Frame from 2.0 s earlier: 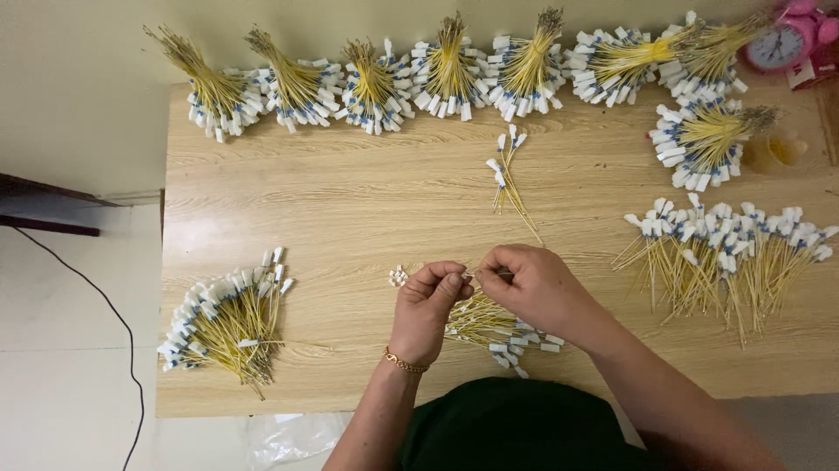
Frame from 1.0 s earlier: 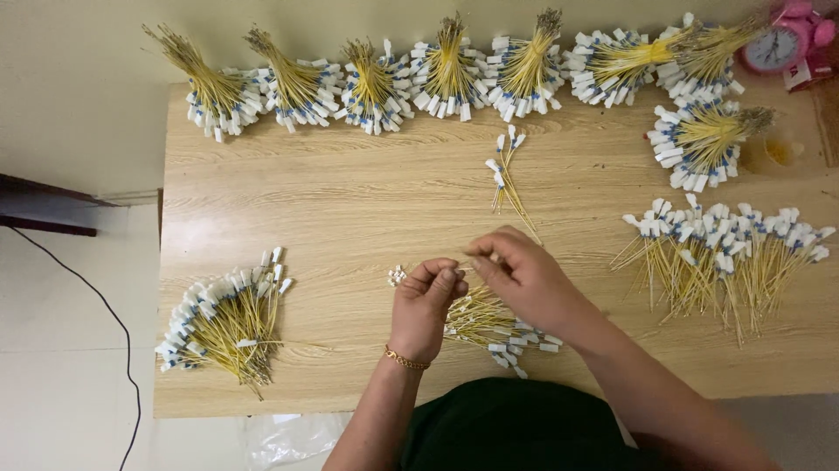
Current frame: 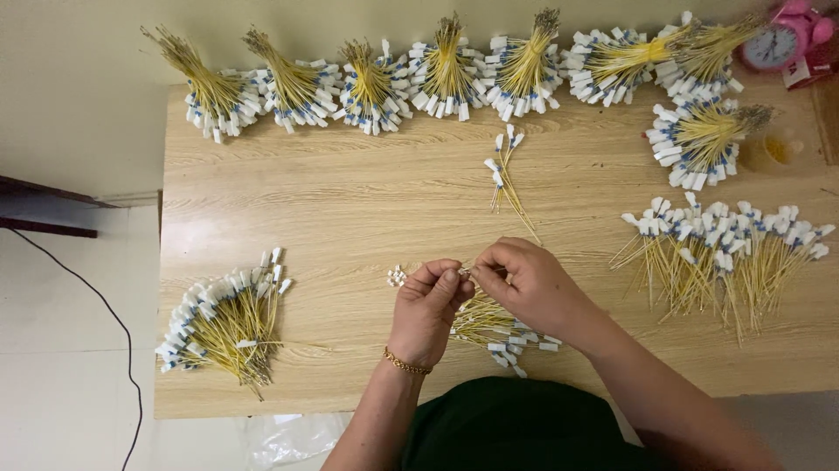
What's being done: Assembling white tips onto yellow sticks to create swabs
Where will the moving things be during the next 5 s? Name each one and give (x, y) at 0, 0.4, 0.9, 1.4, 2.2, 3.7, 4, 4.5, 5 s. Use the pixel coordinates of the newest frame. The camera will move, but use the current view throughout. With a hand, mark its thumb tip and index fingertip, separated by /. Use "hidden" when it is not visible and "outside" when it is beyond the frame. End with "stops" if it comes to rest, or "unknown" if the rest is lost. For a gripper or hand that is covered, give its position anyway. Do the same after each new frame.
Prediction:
yellow stick with white and blue head: (505, 273) (505, 275) (515, 278) (487, 278) hidden hidden hidden hidden hidden
yellow stick with white and blue head: (518, 211) (518, 211) (518, 211) (514, 200) (474, 256) (501, 284) stops
left hand: (452, 272)/(457, 266) (455, 274)/(459, 268) (461, 277)/(463, 271) (458, 298)/(457, 291) (468, 239)/(473, 237) (451, 296)/(449, 295) (406, 272)/(393, 269) (402, 268)/(395, 270) (396, 261)/(397, 252)
right hand: (473, 271)/(482, 277) (475, 270)/(485, 279) (468, 274)/(483, 281) (515, 201)/(512, 204) (479, 254)/(478, 253) (477, 283)/(475, 287) (476, 285)/(475, 283) (476, 285)/(476, 287) (474, 290)/(474, 290)

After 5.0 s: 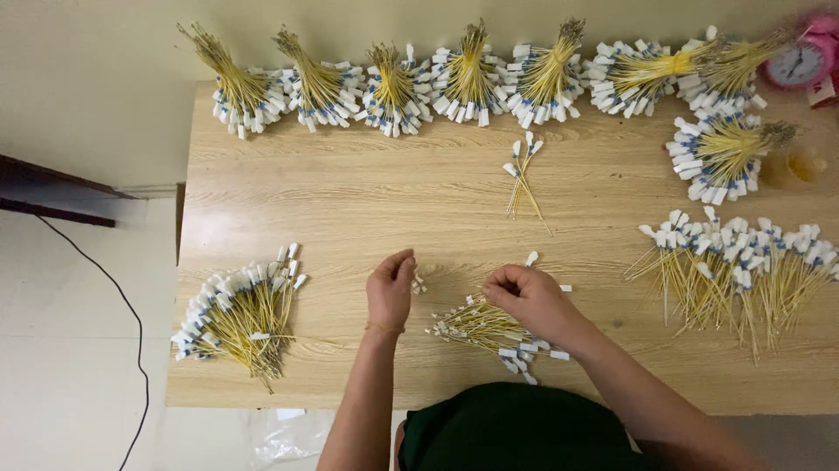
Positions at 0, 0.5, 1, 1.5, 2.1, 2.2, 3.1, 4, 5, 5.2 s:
yellow stick with white and blue head: (520, 287) (523, 274) (520, 275) (520, 276) (538, 266) (538, 266) (522, 264) (534, 261) stops
small white tip: hidden (458, 261) (468, 266) (472, 268) (477, 273) (477, 273) hidden (468, 268) stops
left hand: (411, 261)/(413, 252) (451, 259)/(462, 252) (458, 264)/(466, 258) (462, 267)/(472, 261) (467, 271)/(475, 270) (467, 273)/(475, 272) (452, 264)/(460, 261) (460, 265)/(463, 256) stops
right hand: (489, 293)/(489, 293) (490, 271)/(490, 271) (491, 274)/(491, 273) (493, 272)/(497, 272) (495, 271)/(498, 281) (492, 270)/(498, 282) (478, 268)/(476, 272) (489, 270)/(498, 276) (498, 267)/(503, 279) (500, 269)/(503, 279)

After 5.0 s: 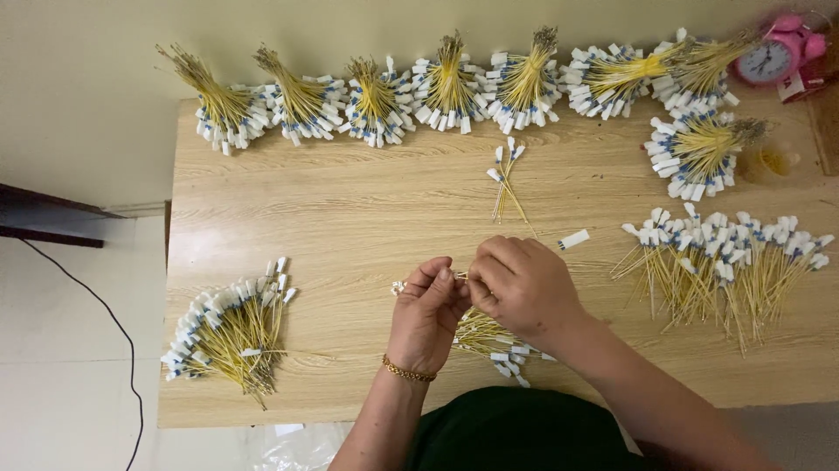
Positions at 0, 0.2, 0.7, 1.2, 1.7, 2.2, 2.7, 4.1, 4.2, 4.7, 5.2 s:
yellow stick with white and blue head: (520, 256) (521, 261) (522, 281) (490, 290) hidden hidden hidden hidden hidden hidden hidden
yellow stick with white and blue head: (501, 186) (501, 186) (501, 186) (501, 186) (485, 187) (473, 237) (484, 252) (498, 293) (497, 293) (502, 291) (508, 278)
left hand: (445, 272)/(447, 263) (447, 274)/(449, 264) (464, 283)/(464, 275) (460, 299)/(459, 297) (460, 244)/(458, 239) (465, 259)/(468, 255) (438, 281)/(441, 282) (391, 288)/(387, 280) (395, 286)/(390, 281) (397, 287)/(395, 287) (453, 291)/(446, 277)
right hand: (479, 270)/(484, 281) (480, 272)/(484, 281) (475, 288)/(485, 286) (517, 209)/(524, 216) (492, 218)/(498, 230) (498, 219)/(504, 199) (517, 227)/(523, 205) (473, 297)/(472, 295) (469, 298)/(468, 299) (472, 297)/(472, 295) (472, 289)/(475, 292)

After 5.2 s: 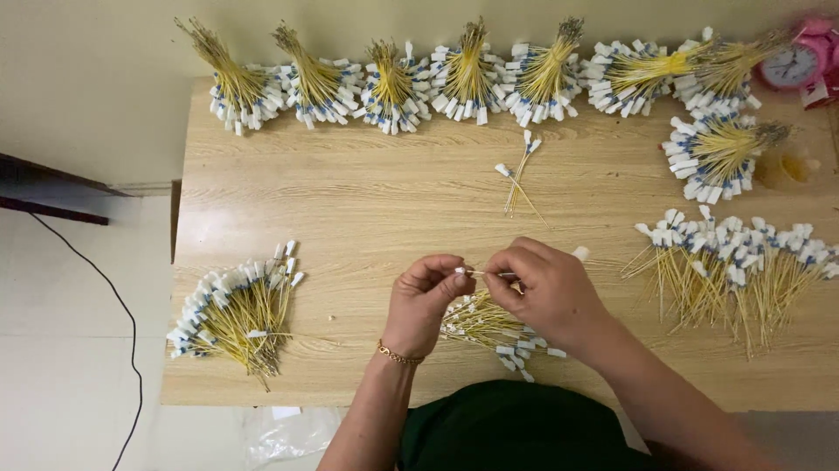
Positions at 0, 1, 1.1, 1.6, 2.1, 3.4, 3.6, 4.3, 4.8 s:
yellow stick with white and blue head: (524, 264) (527, 269) (526, 269) (530, 265) (531, 263) (498, 282) hidden hidden hidden
yellow stick with white and blue head: (520, 190) (520, 190) (520, 190) (520, 190) (520, 190) (516, 198) (490, 211) (470, 268) (509, 254)
left hand: (464, 277)/(458, 263) (464, 281)/(467, 270) (461, 278)/(464, 267) (461, 279)/(464, 269) (463, 279)/(466, 268) (470, 285)/(467, 277) (475, 248)/(468, 243) (471, 253)/(480, 251) (461, 283)/(465, 287)
right hand: (487, 274)/(489, 278) (487, 276)/(481, 274) (485, 278)/(480, 280) (488, 275)/(495, 281) (495, 269)/(497, 279) (539, 222)/(544, 230) (513, 239)/(522, 243) (488, 275)/(502, 246) (552, 227)/(561, 207)

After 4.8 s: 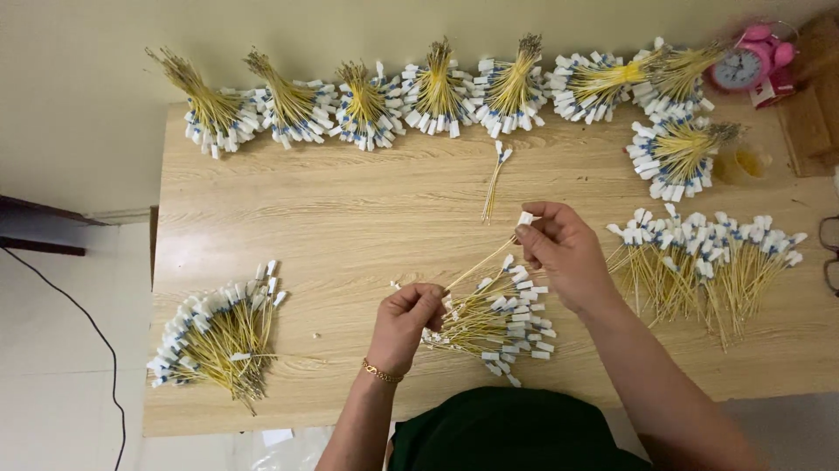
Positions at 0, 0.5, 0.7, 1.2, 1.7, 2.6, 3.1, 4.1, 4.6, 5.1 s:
yellow stick with white and blue head: (484, 259) (480, 282) (474, 286) (483, 287) (488, 284) (501, 279) (507, 279) (507, 280) (505, 285) (510, 275)
small white tip: (315, 335) (315, 335) (315, 335) hidden hidden (449, 278) (451, 281) stops
left hand: (440, 290)/(444, 294) (452, 301)/(452, 302) (447, 305)/(446, 306) (321, 336)/(316, 336) (426, 293)/(426, 283) (440, 279)/(446, 270) (446, 286)/(451, 274) (448, 293)/(455, 285) (443, 288)/(450, 279) (445, 289)/(451, 278)
right hand: (521, 231)/(528, 211) (462, 301)/(455, 298) (455, 304)/(457, 307) (460, 299)/(462, 300) (460, 288)/(461, 288) (474, 279)/(474, 279) (471, 285)/(476, 285) (464, 289)/(471, 292) (466, 291)/(464, 289) (467, 285)/(477, 289)

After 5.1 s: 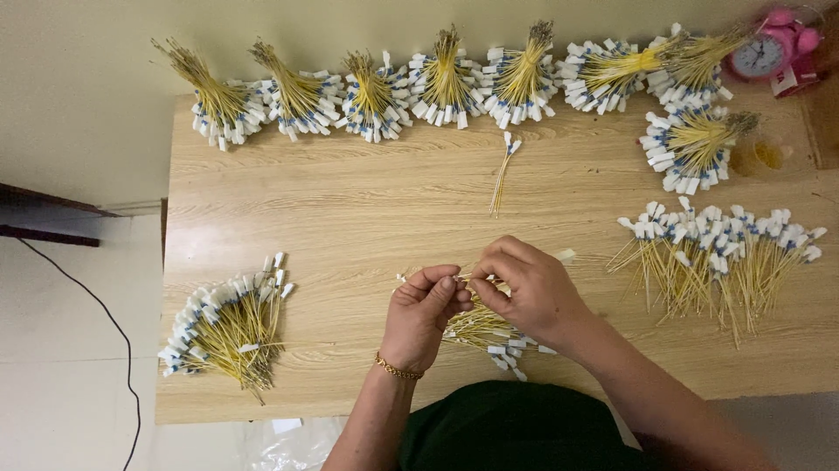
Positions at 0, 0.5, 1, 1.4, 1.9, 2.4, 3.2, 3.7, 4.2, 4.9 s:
yellow stick with white and blue head: (516, 267) (520, 266) (523, 266) (518, 276) (495, 290) (487, 286) hidden hidden hidden hidden
yellow stick with white and blue head: (502, 175) (502, 175) (502, 175) (502, 175) (502, 175) (494, 189) (476, 262) (468, 296) (497, 300) (507, 286)
left hand: (450, 280)/(457, 270) (452, 280)/(458, 270) (454, 283)/(461, 272) (462, 283)/(469, 275) (463, 316)/(470, 313) (460, 312)/(458, 303) (454, 270)/(460, 269) (449, 301)/(452, 302) (458, 319)/(461, 326) (403, 284)/(396, 283)
right hand: (473, 277)/(483, 280) (478, 275)/(487, 284) (477, 274)/(490, 283) (474, 276)/(485, 281) (518, 182)/(514, 178) (512, 174)/(512, 165) (537, 250)/(537, 248) (482, 296)/(476, 270) (473, 316)/(471, 317) (476, 289)/(475, 284)

